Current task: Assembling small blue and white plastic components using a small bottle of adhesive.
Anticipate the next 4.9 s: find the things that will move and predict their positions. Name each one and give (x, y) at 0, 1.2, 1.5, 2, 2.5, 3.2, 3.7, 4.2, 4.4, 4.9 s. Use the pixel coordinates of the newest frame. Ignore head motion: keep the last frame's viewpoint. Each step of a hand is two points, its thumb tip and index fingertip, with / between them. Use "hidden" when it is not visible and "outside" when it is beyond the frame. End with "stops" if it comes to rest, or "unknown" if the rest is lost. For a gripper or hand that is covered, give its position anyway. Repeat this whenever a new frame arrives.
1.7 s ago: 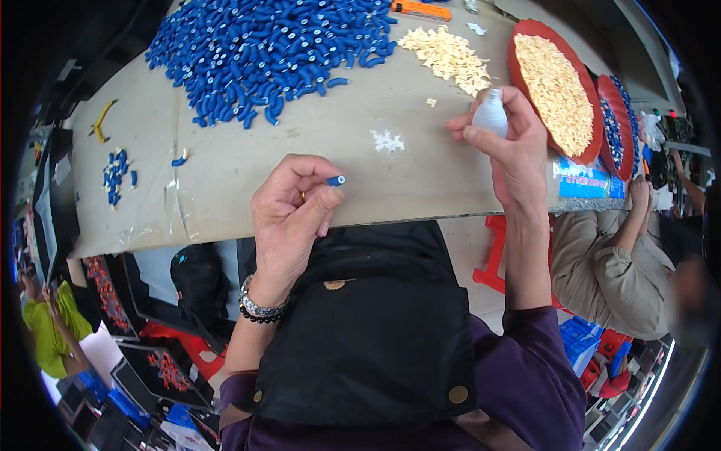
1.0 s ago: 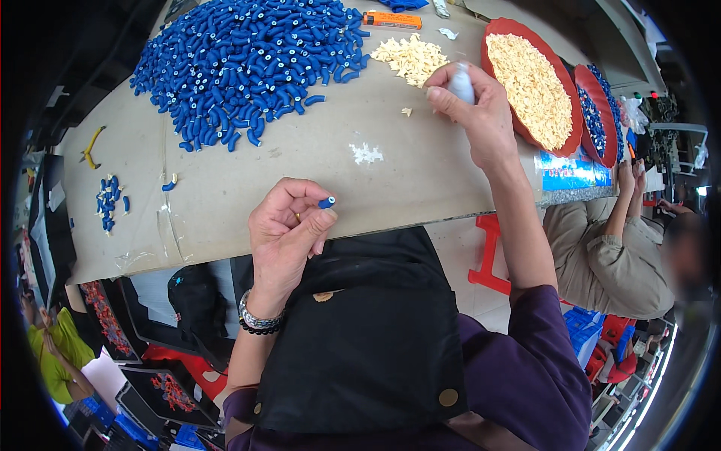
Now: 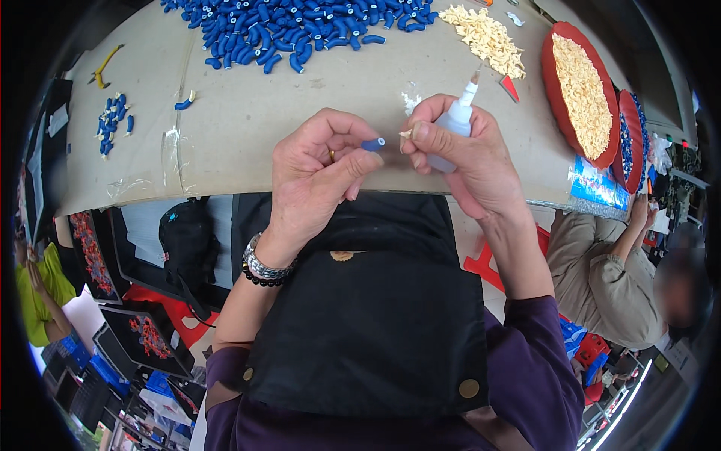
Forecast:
small translucent glue bottle: (453, 126) (427, 142) (423, 146) (422, 146) (436, 146) (418, 35) (415, 61) (441, 125) (453, 129) (447, 141)
curved blue plastic piece: (373, 144) (378, 151) (376, 152) (374, 153) (377, 160) (161, 93) (155, 88) stops
curved blue plastic piece: (373, 39) (373, 39) (373, 39) (373, 39) (373, 39) (373, 39) (375, 64) (352, 126) (352, 131) (351, 141)
tiny cream plastic piece: (406, 134) (389, 146) (386, 146) (383, 149) (389, 157) (170, 86) (158, 77) stops
left hand: (374, 154)/(372, 137) (376, 155)/(372, 150) (375, 157)/(371, 152) (370, 155)/(368, 148) (367, 156)/(370, 149) (165, 99)/(160, 90) (300, 95)/(299, 82) (345, 126)/(354, 125) (347, 132)/(354, 128) (349, 142)/(356, 135)
right hand: (414, 124)/(414, 123) (396, 130)/(397, 146) (392, 128)/(397, 142) (389, 134)/(394, 146) (392, 154)/(393, 147) (391, 44)/(396, 32) (391, 65)/(392, 51) (420, 140)/(428, 96) (441, 146)/(453, 114) (448, 152)/(452, 129)

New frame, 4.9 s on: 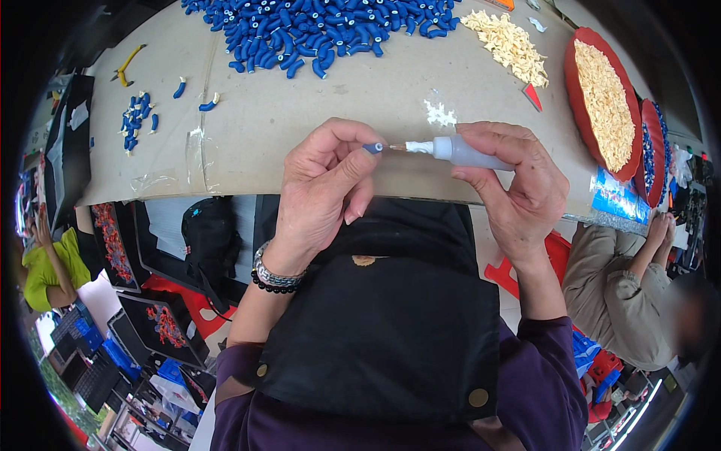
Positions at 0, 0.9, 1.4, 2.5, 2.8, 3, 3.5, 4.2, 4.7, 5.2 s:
small translucent glue bottle: (467, 151) (525, 116) (525, 67) (508, 62) (509, 100) (491, 133) (477, 144) (465, 136) (459, 143) (456, 145)
curved blue plastic piece: (373, 148) (372, 148) (375, 148) (377, 149) (382, 142) (383, 143) (389, 149) (392, 156) (396, 166) (393, 163)
tiny cream plastic piece: hidden hidden hidden hidden hidden (431, 117) (419, 143) (408, 156) (407, 165) (405, 163)
left hand: (371, 149)/(378, 142) (372, 149)/(377, 145) (372, 148)/(377, 143) (375, 147)/(379, 145) (380, 144)/(384, 138) (379, 143)/(386, 139) (385, 150)/(392, 146) (390, 155)/(396, 153) (392, 166)/(398, 168) (391, 161)/(397, 164)
right hand: (469, 162)/(473, 139) (500, 128)/(520, 95) (508, 62)/(510, 58) (504, 62)/(498, 52) (476, 92)/(474, 85) (439, 122)/(427, 113) (420, 142)/(417, 131) (409, 153)/(425, 140) (410, 157)/(438, 145) (410, 156)/(433, 145)

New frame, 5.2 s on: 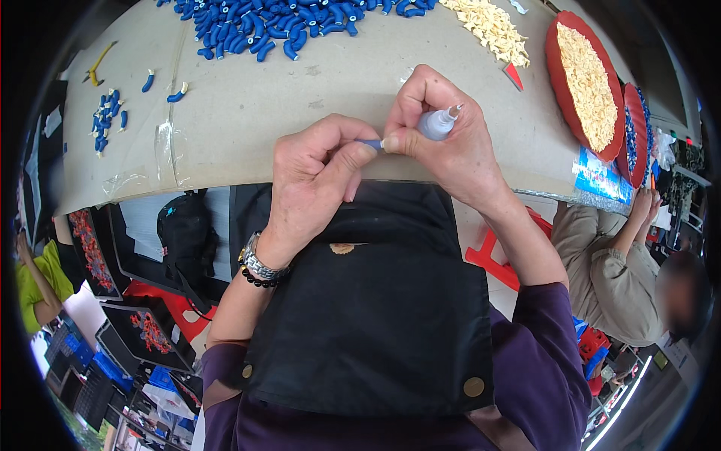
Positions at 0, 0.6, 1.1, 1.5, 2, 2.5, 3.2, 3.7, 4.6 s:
small translucent glue bottle: (436, 124) (438, 129) (441, 31) (369, 42) (446, 87) (445, 134) (462, 123) (447, 123) (542, 68)
curved blue plastic piece: (371, 144) (366, 137) (230, 100) (170, 101) (165, 104) stops
curved blue plastic piece: hidden hidden hidden hidden (374, 73) (371, 127) (341, 124) (349, 128) (347, 131)
tiny cream plastic piece: (383, 144) (377, 136) (240, 88) (175, 89) stops
left hand: (368, 143)/(374, 146) (363, 137)/(370, 132) (231, 106)/(228, 99) (178, 104)/(168, 101) (320, 111)/(318, 87) (364, 131)/(378, 116) (336, 127)/(346, 120) (341, 127)/(354, 125) (342, 131)/(350, 129)
right hand: (388, 137)/(412, 125) (385, 132)/(393, 128) (409, 35)/(409, 23) (374, 36)/(370, 24) (386, 81)/(399, 73) (381, 130)/(407, 111) (454, 135)/(472, 104) (451, 132)/(453, 109) (508, 57)/(522, 48)

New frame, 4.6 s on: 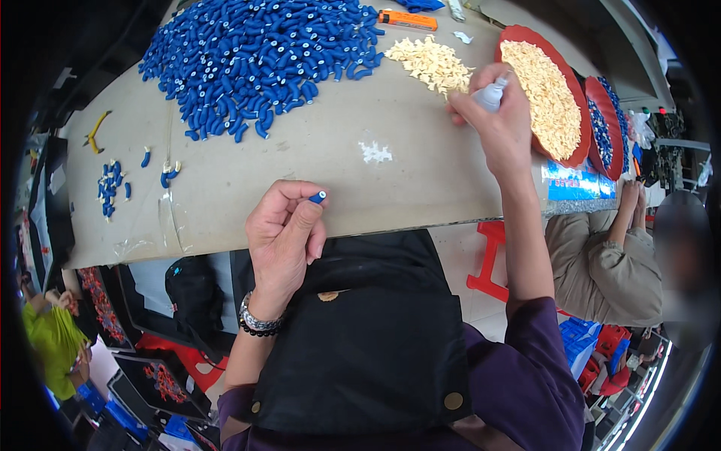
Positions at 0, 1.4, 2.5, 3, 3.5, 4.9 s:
small translucent glue bottle: (489, 97) (445, 97) (458, 127) (402, 165) (398, 171) (371, 127)
curved blue plastic piece: (318, 197) (327, 198) (328, 197) (334, 203) (339, 209) (150, 172)
tiny cream plastic piece: hidden hidden (401, 139) (347, 202) (349, 208) (153, 163)
left hand: (313, 198)/(320, 195) (326, 199)/(330, 194) (327, 196)/(333, 191) (331, 200)/(340, 197) (340, 205)/(344, 208) (155, 172)/(151, 165)
right hand: (455, 95)/(468, 82) (440, 107)/(445, 96) (416, 133)/(416, 130) (353, 194)/(364, 181) (352, 199)/(366, 189) (332, 120)/(322, 110)

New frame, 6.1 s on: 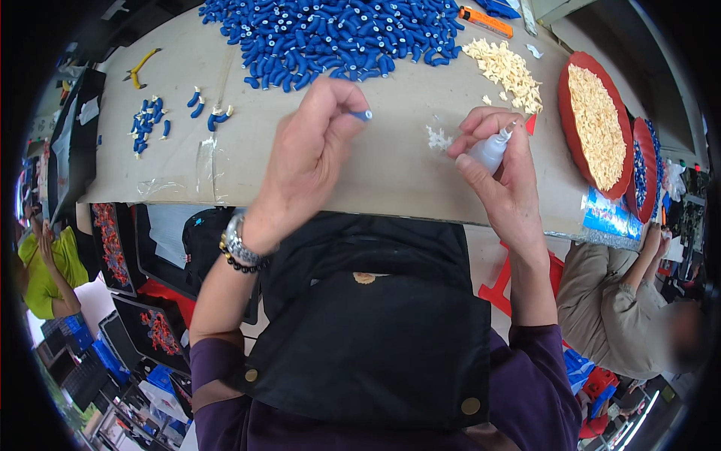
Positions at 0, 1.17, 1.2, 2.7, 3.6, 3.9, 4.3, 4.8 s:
small translucent glue bottle: (488, 152) (462, 168) (462, 168) (495, 125) (454, 163) (478, 155) (528, 113) (497, 92)
curved blue plastic piece: (363, 115) (380, 163) (379, 163) (378, 161) (379, 162) (382, 158) (375, 163) (381, 162)
tiny cream plastic piece: (487, 99) (487, 99) (487, 99) (487, 99) (487, 99) (487, 99) (487, 99) (467, 119)
left hand: (360, 119)/(356, 109) (370, 156)/(383, 160) (370, 156)/(383, 161) (371, 156)/(380, 157) (372, 157)/(381, 159) (374, 154)/(382, 156) (368, 158)/(375, 159) (373, 158)/(381, 159)
right hand: (463, 162)/(480, 120) (463, 176)/(466, 155) (463, 176)/(466, 154) (475, 135)/(490, 102) (456, 167)/(454, 144) (482, 162)/(475, 137) (510, 110)/(522, 99) (491, 106)/(499, 95)

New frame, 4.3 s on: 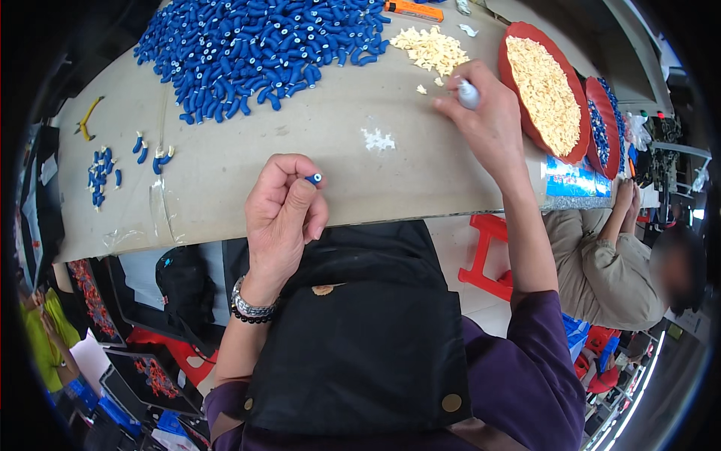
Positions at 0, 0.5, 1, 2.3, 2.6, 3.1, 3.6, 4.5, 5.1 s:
small translucent glue bottle: (467, 95) (433, 79) (433, 138) (398, 151) (399, 153) (398, 157) (399, 150) (368, 106) (404, 143)
curved blue plastic piece: (313, 179) (319, 178) (324, 179) (336, 188) (341, 192) (339, 192) (330, 185) (167, 166) (167, 166)
curved blue plastic piece: hidden hidden hidden hidden hidden hidden hidden (347, 102) (365, 181)
tiny cream plastic piece: (421, 89) (401, 114) (375, 148) (346, 186) (348, 191) (346, 190) (341, 179) (173, 155) (173, 155)
left hand: (306, 176)/(313, 175) (311, 174)/(320, 174) (318, 175)/(327, 172) (329, 182)/(336, 185) (335, 186)/(339, 189) (335, 186)/(337, 194) (325, 184)/(327, 184) (257, 154)/(253, 150) (349, 175)/(373, 153)
right hand: (448, 96)/(459, 82) (429, 95)/(435, 82) (378, 150)/(371, 136) (351, 180)/(352, 170) (351, 184)/(365, 165) (348, 179)/(373, 168) (351, 171)/(363, 151) (359, 109)/(354, 95) (363, 170)/(361, 163)

